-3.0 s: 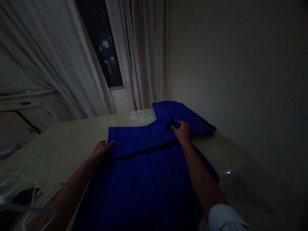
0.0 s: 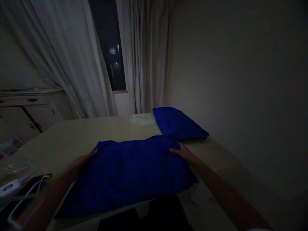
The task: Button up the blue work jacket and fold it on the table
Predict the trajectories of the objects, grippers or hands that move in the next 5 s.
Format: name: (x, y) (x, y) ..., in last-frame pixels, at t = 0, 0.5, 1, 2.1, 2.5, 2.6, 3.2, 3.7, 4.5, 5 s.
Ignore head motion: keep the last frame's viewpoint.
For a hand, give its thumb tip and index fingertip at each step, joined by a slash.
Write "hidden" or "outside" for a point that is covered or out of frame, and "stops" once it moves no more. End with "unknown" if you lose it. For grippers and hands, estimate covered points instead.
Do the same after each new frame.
blue long-sleeved work jacket: (135, 172) (173, 143) (181, 124) (160, 124) (145, 140) (146, 141) (116, 130) (88, 124) (150, 148) (150, 134)
blue short-sleeved work jacket: (178, 123) (178, 123) hidden (177, 127) (129, 168) (128, 171) (118, 147) (85, 139) (83, 129) (83, 129)
folded blue work garment: hidden hidden hidden hidden hidden hidden (94, 158) (68, 143) (77, 142) (77, 142)
left hand: (100, 150)/(99, 157) (134, 150)/(133, 148) (163, 148)/(164, 150) (164, 156)/(167, 154) (163, 165)/(166, 154) (156, 164)/(159, 148) (112, 142)/(116, 133) (106, 146)/(102, 139) (122, 136)/(121, 138) (123, 127)/(124, 123)
right hand: (169, 148)/(170, 144) (192, 109)/(191, 102) (162, 118)/(166, 116) (164, 142)/(163, 139) (156, 132)/(158, 125) (174, 129)/(177, 122) (145, 129)/(149, 128) (112, 127)/(116, 129) (180, 132)/(180, 136) (175, 122)/(175, 120)

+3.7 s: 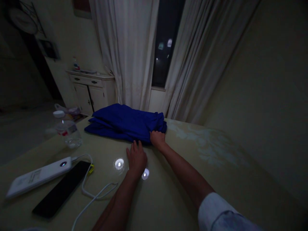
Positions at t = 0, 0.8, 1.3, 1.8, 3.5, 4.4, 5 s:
blue long-sleeved work jacket: (129, 119) (191, 180) (193, 159) (198, 205) (195, 193) (194, 206) (197, 209)
blue short-sleeved work jacket: (123, 133) (121, 121) stops
folded blue work garment: (111, 135) (117, 137) (117, 137) (117, 137) hidden hidden hidden
left hand: (141, 152)/(138, 142) (162, 151)/(158, 150) (165, 139)/(165, 133) (137, 206)/(140, 194) (153, 139)/(150, 133) (178, 185)/(179, 172) (182, 193)/(184, 185)
right hand: (150, 132)/(153, 135) (257, 187)/(248, 187) (247, 163)/(244, 158) outside (273, 175)/(281, 177) (199, 174)/(198, 164) outside

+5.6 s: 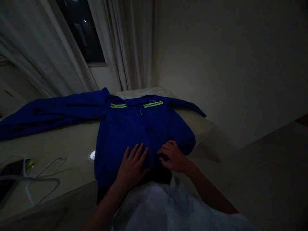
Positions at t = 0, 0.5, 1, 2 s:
left hand: (148, 166)/(148, 149) (145, 164)/(149, 149) (144, 165)/(149, 149) (150, 164)/(153, 158)
right hand: (160, 159)/(157, 156) (154, 164)/(156, 160) (155, 164)/(155, 157) (156, 157)/(155, 158)

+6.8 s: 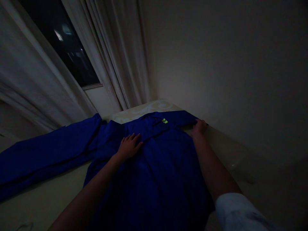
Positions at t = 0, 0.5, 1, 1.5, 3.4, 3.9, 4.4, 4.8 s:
blue long-sleeved work jacket: (152, 170) (154, 166) (152, 167) (150, 168) (146, 186) (156, 206) (132, 161) (132, 175)
left hand: (142, 142)/(139, 134) (149, 121)/(149, 120) (123, 137)/(118, 132) (107, 139)/(109, 138) outside unknown

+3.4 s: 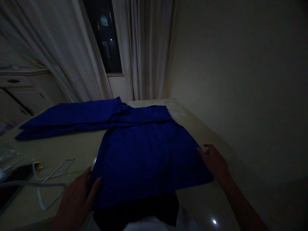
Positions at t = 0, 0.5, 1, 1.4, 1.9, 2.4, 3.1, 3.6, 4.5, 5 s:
blue long-sleeved work jacket: (147, 157) (153, 169) (144, 133) (142, 142) (158, 145) (176, 112) (183, 117) (183, 117) (184, 112) (184, 112)
blue short-sleeved work jacket: (72, 116) (72, 116) (72, 116) (72, 116) (72, 116) (72, 116) (79, 117) (77, 115) (135, 139) (139, 121)
right hand: (196, 148)/(201, 145) (235, 184)/(222, 156) unknown

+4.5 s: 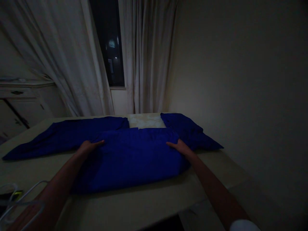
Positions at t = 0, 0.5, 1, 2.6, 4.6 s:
blue short-sleeved work jacket: (135, 157) (140, 137) (146, 185) (155, 176) (138, 162)
left hand: (106, 140)/(96, 143) (103, 118)/(103, 119) unknown
right hand: (167, 143)/(170, 139) (178, 123)/(179, 122) (235, 160)/(217, 158) unknown

